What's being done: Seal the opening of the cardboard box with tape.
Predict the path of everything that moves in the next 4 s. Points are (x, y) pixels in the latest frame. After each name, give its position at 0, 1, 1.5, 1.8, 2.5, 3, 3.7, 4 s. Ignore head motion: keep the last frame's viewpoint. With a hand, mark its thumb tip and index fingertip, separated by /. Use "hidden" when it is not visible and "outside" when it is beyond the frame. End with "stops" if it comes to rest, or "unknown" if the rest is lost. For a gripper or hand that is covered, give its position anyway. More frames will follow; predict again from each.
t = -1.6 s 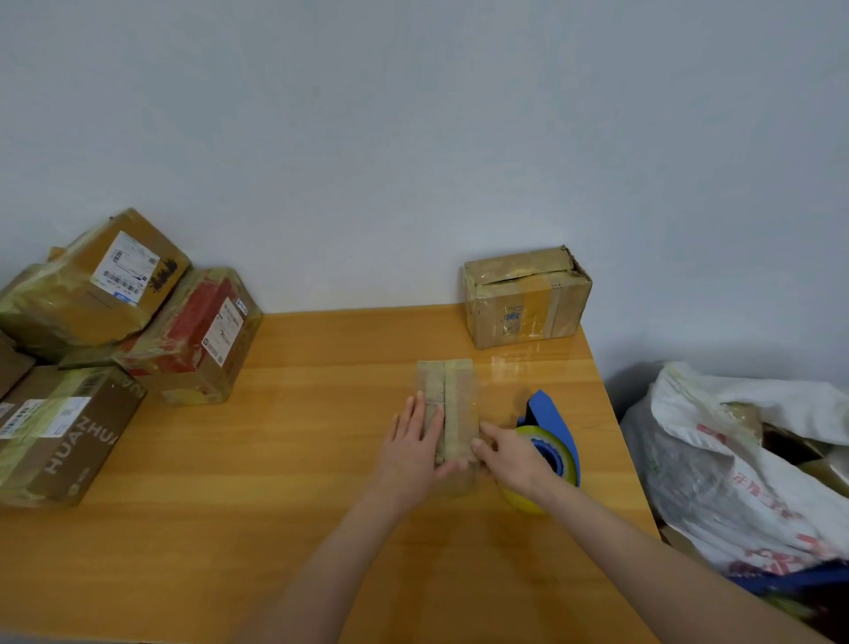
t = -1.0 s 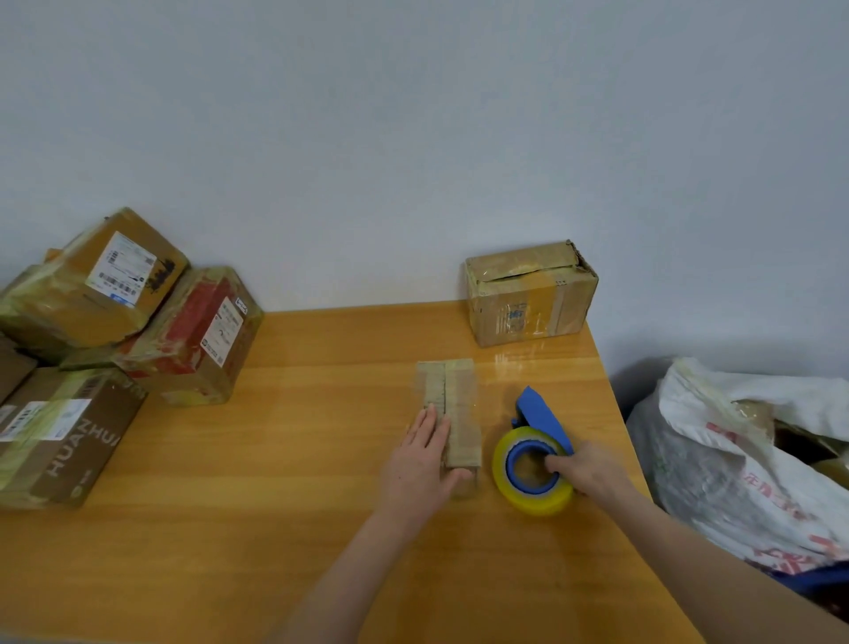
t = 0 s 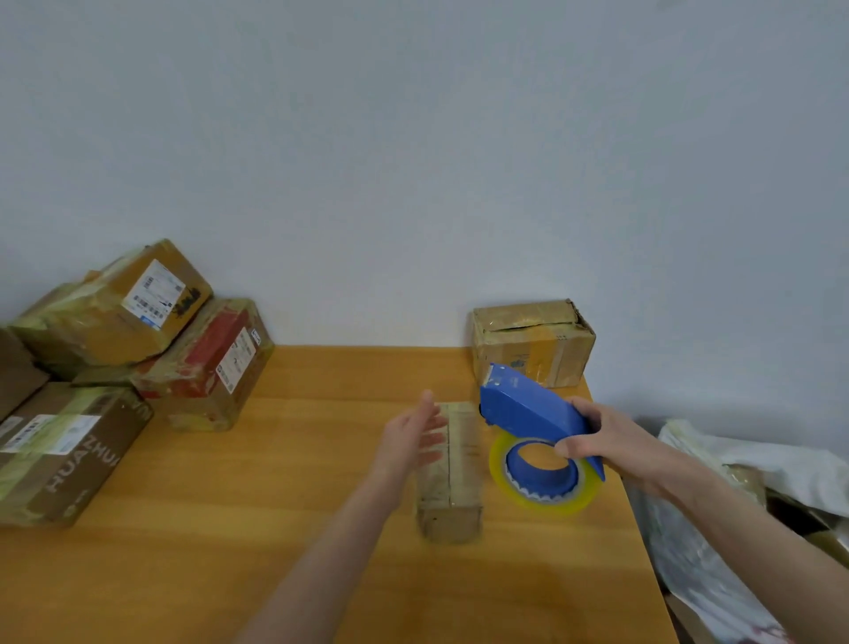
blue tape dispenser with yellow roll: (541, 441) (543, 480) (556, 499) (548, 496) (540, 511) (542, 523) (549, 540) (545, 537)
left hand: (434, 393)/(444, 412) (400, 458)/(405, 469) (389, 480)/(396, 492) (387, 481)/(395, 495) (396, 501)/(375, 492) (469, 523)/(471, 471) stops
right hand: (553, 455)/(539, 425) (554, 505)/(524, 450) (559, 523)/(533, 466) (553, 520)/(529, 462) (554, 545)/(531, 491) (542, 554)/(519, 468) (552, 562)/(518, 487) (537, 550)/(503, 492)

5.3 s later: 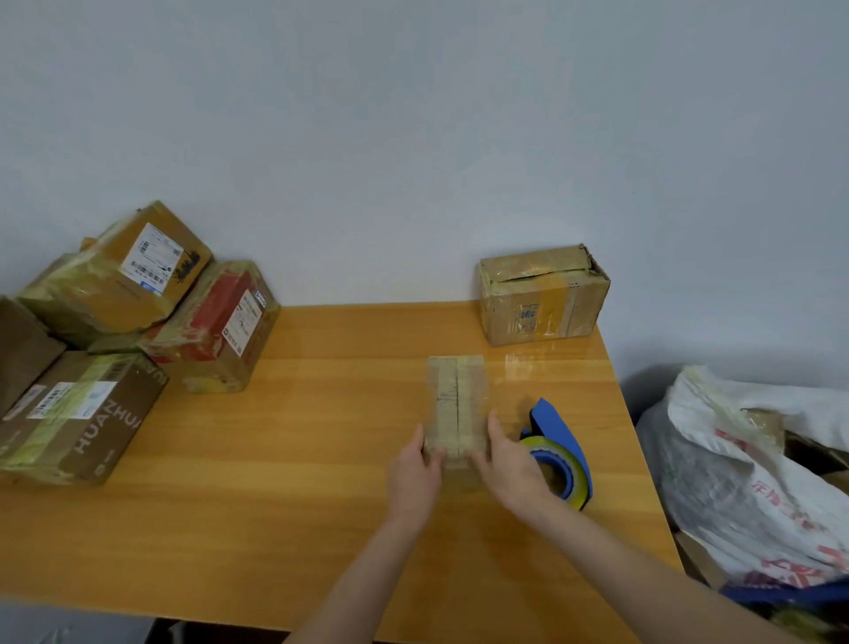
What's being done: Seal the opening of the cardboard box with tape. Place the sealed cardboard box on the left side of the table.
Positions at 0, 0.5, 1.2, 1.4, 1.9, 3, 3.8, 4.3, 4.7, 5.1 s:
small narrow cardboard box: (458, 421) (457, 422) (459, 419) (456, 418) (460, 416) (331, 426) (126, 420) (119, 428) stops
left hand: (437, 444)/(428, 421) (428, 456)/(421, 441) (439, 457)/(419, 408) (432, 454)/(424, 410) (450, 440)/(445, 424) (291, 478)/(278, 459) (57, 444)/(54, 427) (161, 404)/(163, 375) (298, 389)/(303, 360) (447, 374)/(458, 370)
right hand: (467, 443)/(492, 404) (475, 458)/(475, 414) (469, 454)/(480, 431) (470, 453)/(478, 431) (462, 439)/(476, 427) (331, 477)/(363, 436) (93, 448)/(136, 422) (193, 412)/(225, 381) (328, 395)/(357, 367) (480, 382)/(498, 356)

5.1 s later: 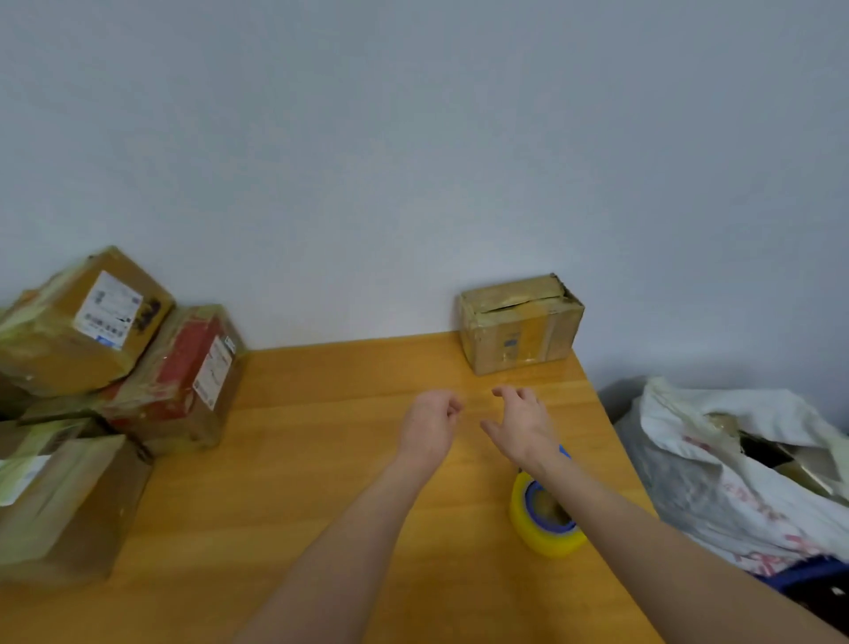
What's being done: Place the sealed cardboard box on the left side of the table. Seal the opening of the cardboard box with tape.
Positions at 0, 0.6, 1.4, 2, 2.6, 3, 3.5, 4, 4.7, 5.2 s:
blue tape dispenser with yellow roll: (549, 507) (549, 507) (549, 507) (545, 494) (541, 487) (584, 405) (553, 413) (545, 393) (541, 399) (542, 400)
worn cardboard box with orange tape: (519, 324) (517, 322) (428, 431) (426, 484) (426, 486) (465, 476) (512, 466) (515, 465) (518, 471) (518, 471)
left hand: (449, 410)/(458, 405) (484, 330)/(463, 307) (387, 404)/(346, 415) (378, 469)/(334, 439) (385, 480)/(338, 457) (430, 477)/(380, 448) (487, 476)/(442, 430) (498, 487)/(490, 432) (480, 366)/(488, 380) (472, 379)/(475, 396)
right hand: (482, 415)/(494, 387) (533, 334)/(571, 309) (478, 402)/(497, 400) (532, 458)/(547, 448) (552, 490)/(572, 489) (583, 405)/(595, 404) (555, 415)/(566, 388) (566, 408)/(556, 368) (579, 422)/(537, 377) (577, 423)/(543, 378)

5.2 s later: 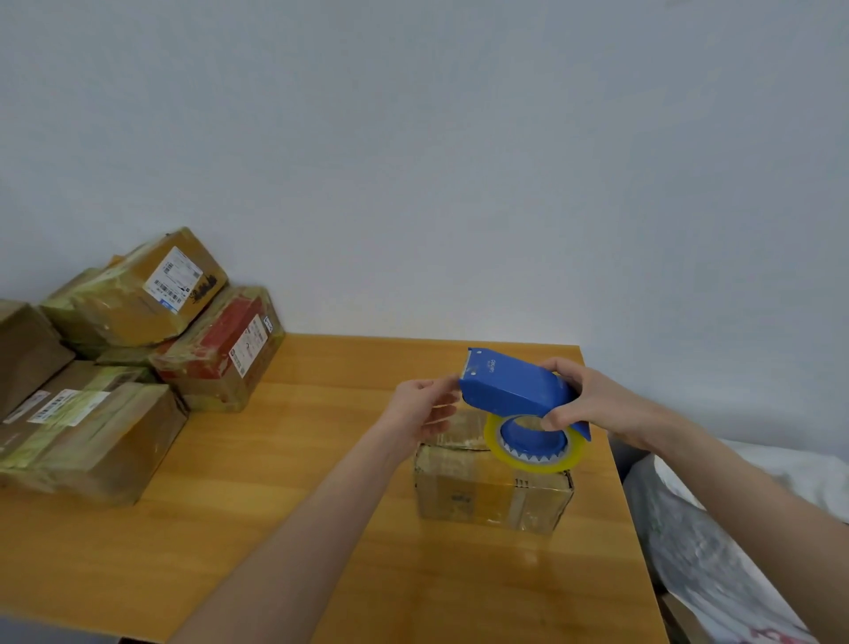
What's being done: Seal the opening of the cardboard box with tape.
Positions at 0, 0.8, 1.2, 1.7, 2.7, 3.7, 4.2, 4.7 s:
blue tape dispenser with yellow roll: (527, 410) (530, 424) (526, 426) (525, 429) (520, 444) (552, 445) (537, 443) (539, 445)
worn cardboard box with orange tape: (492, 474) (492, 474) (492, 474) (495, 472) (468, 470) (460, 466) (450, 464) (450, 463)
left hand: (459, 378)/(460, 394) (392, 415)/(396, 432) (408, 434)/(412, 443) (477, 483)/(458, 416) (441, 479)/(438, 424) (459, 485)/(455, 413) (445, 483)/(441, 422) (456, 485)/(445, 417)
right hand: (545, 431)/(525, 387) (531, 437)/(513, 389) (527, 440)/(508, 394) (517, 447)/(520, 398) (493, 441)/(502, 406) (530, 455)/(523, 411) (517, 450)/(514, 407) (519, 447)/(516, 404)

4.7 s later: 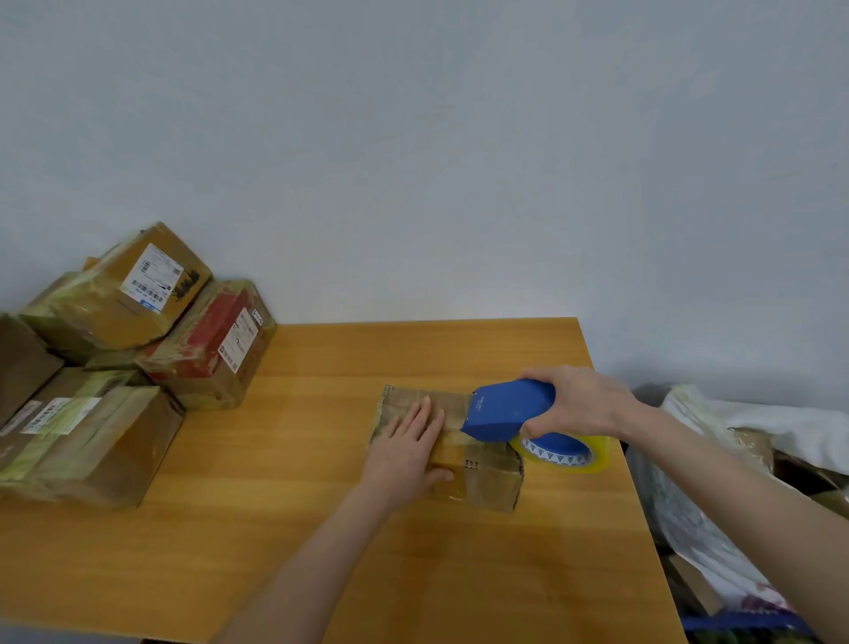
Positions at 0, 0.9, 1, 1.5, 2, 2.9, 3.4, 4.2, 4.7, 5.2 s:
blue tape dispenser with yellow roll: (536, 425) (540, 428) (537, 429) (567, 439) (555, 439) (579, 463) (567, 465) (565, 472) (575, 473) (537, 477)
worn cardboard box with orange tape: (447, 447) (448, 447) (445, 447) (447, 444) (442, 444) (426, 440) stops
left hand: (454, 469)/(440, 401) (449, 465)/(440, 407) (456, 464)/(453, 409) (450, 461)/(448, 411) (442, 436)/(428, 402) (489, 474)/(470, 413) (509, 465)/(503, 413) (499, 469)/(498, 415) (494, 467)/(498, 414) (458, 457)/(437, 407)
right hand: (515, 428)/(511, 384) (521, 432)/(517, 386) (519, 433)/(516, 387) (560, 453)/(548, 399) (543, 452)/(537, 398) (581, 481)/(561, 427) (563, 488)/(549, 437) (557, 486)/(541, 443) (550, 470)/(552, 452) (534, 457)/(545, 466)

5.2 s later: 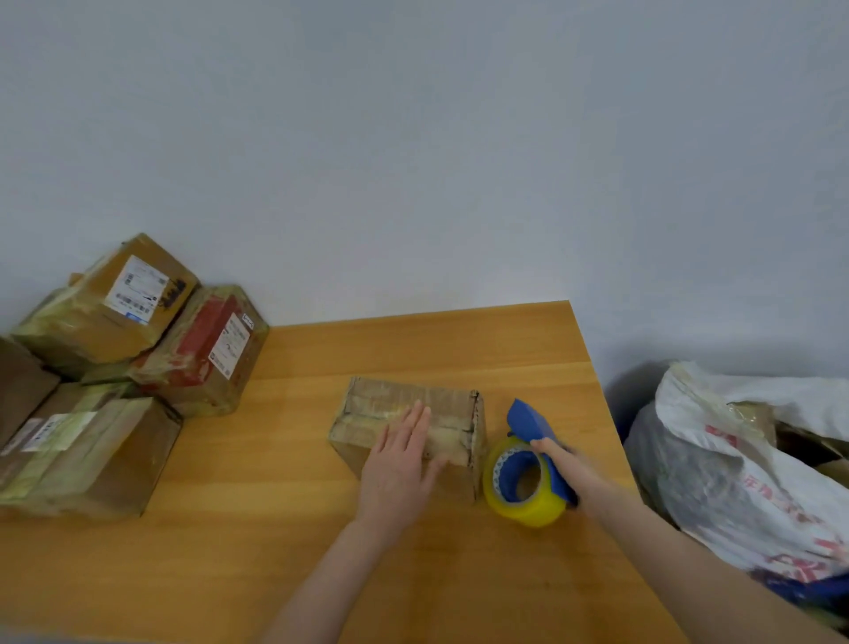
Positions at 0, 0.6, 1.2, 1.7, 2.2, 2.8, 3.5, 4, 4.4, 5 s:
blue tape dispenser with yellow roll: (529, 466) (536, 464) (536, 464) (536, 464) (536, 464) (520, 468) (475, 403) (477, 425) (466, 432) (551, 462)
worn cardboard box with orange tape: (409, 434) (409, 437) (409, 438) (421, 422) (431, 417) (432, 421) (422, 434) stops
left hand: (447, 451)/(425, 402) (393, 419)/(338, 399) (349, 410)/(340, 390) (404, 419)/(386, 399) (449, 468)/(443, 415) (421, 481)/(428, 422) (397, 353)/(430, 376) (411, 380)/(427, 399) (418, 394)/(422, 401) (352, 448)/(354, 465)
right hand: (526, 445)/(539, 453) (440, 427)/(484, 403) (471, 421)/(487, 413) (447, 435)/(466, 427) (537, 445)/(566, 429) (505, 448)/(525, 454) (512, 448)/(483, 380) (513, 468)/(478, 396) (492, 470)/(464, 393) (576, 491)/(543, 429)

